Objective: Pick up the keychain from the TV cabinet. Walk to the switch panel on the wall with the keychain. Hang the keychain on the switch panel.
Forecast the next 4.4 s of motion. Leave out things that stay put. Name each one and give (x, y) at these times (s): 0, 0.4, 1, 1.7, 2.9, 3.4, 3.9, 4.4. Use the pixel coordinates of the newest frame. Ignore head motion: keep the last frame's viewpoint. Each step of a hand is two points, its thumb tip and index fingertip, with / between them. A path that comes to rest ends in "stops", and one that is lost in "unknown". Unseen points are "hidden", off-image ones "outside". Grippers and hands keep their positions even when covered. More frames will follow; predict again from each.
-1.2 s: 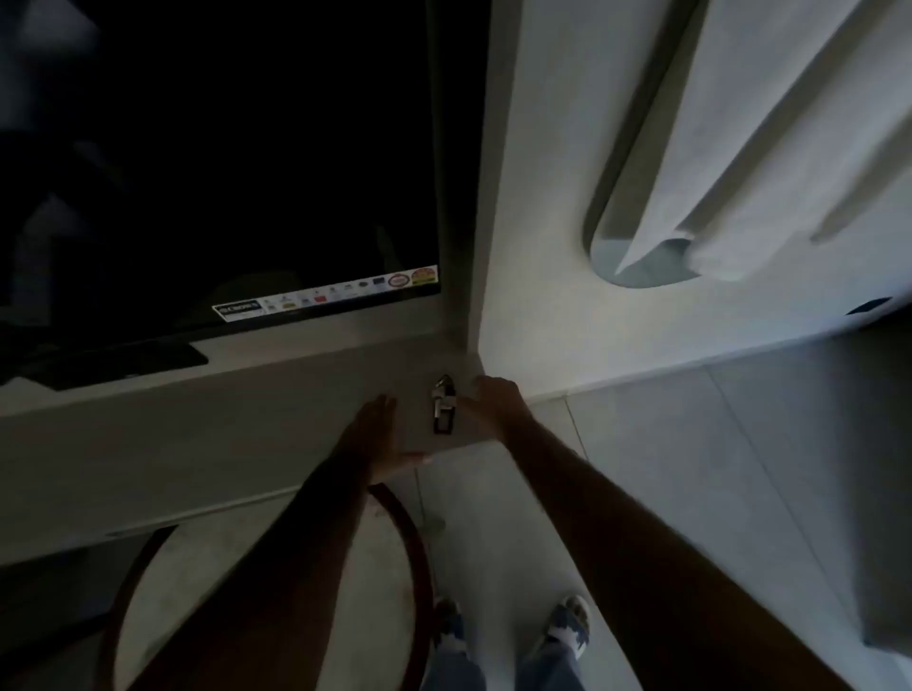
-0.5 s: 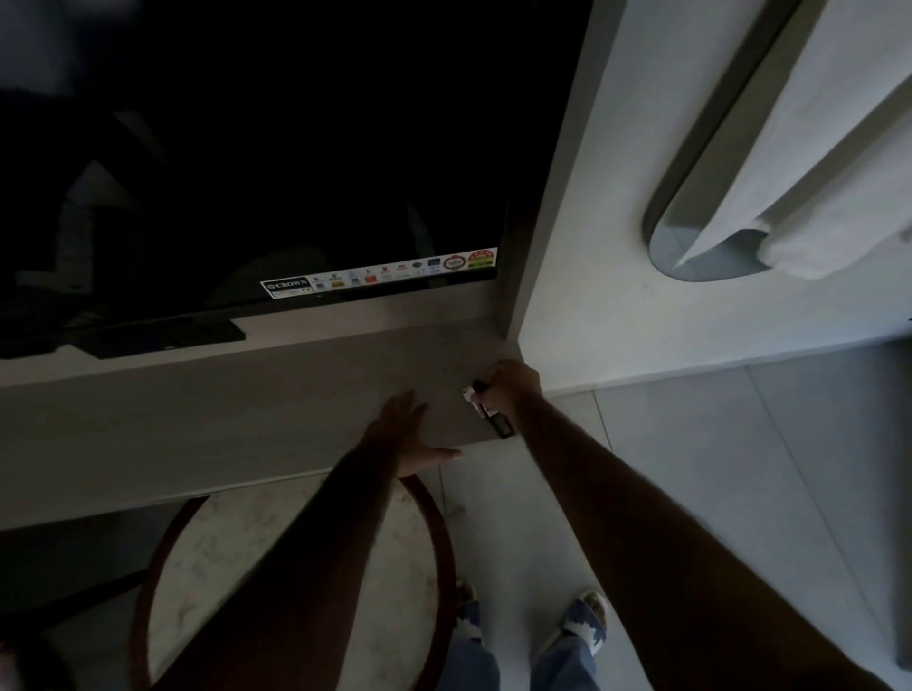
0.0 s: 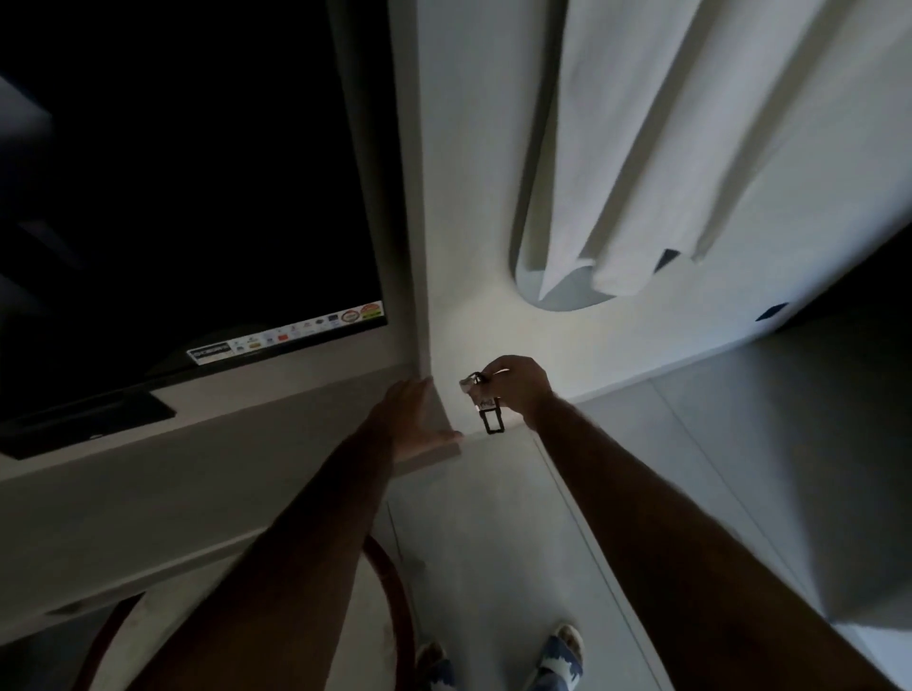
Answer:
keychain with black rectangular tag: (486, 402) (626, 354) outside outside outside outside outside outside
left hand: (462, 437)/(428, 374) (575, 394)/(545, 304) outside/(905, 140) outside outside outside outside outside
right hand: (472, 397)/(481, 382) (610, 345)/(629, 330) outside outside outside outside outside outside

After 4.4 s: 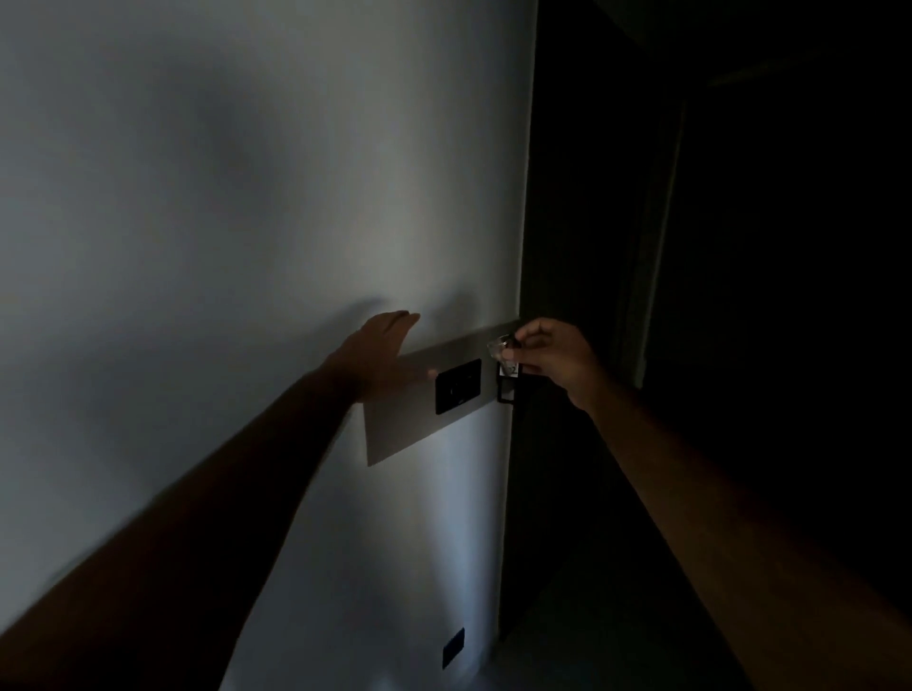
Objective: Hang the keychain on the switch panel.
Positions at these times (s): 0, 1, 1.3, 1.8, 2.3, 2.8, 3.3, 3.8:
keychain with black rectangular tag: (507, 369) (491, 313) (479, 315) (479, 324) (483, 343) (477, 358) (475, 362) (473, 366)
left hand: (434, 371)/(412, 315) (454, 301)/(428, 262) (456, 297)/(432, 259) (453, 291)/(424, 259) (454, 297)/(412, 260) stops
right hand: (508, 359)/(515, 342) (489, 307)/(495, 292) (479, 309)/(480, 294) (479, 318)/(475, 304) (481, 341)/(482, 326) (479, 356)/(476, 345) (478, 362)/(472, 351) (474, 363)/(465, 355)

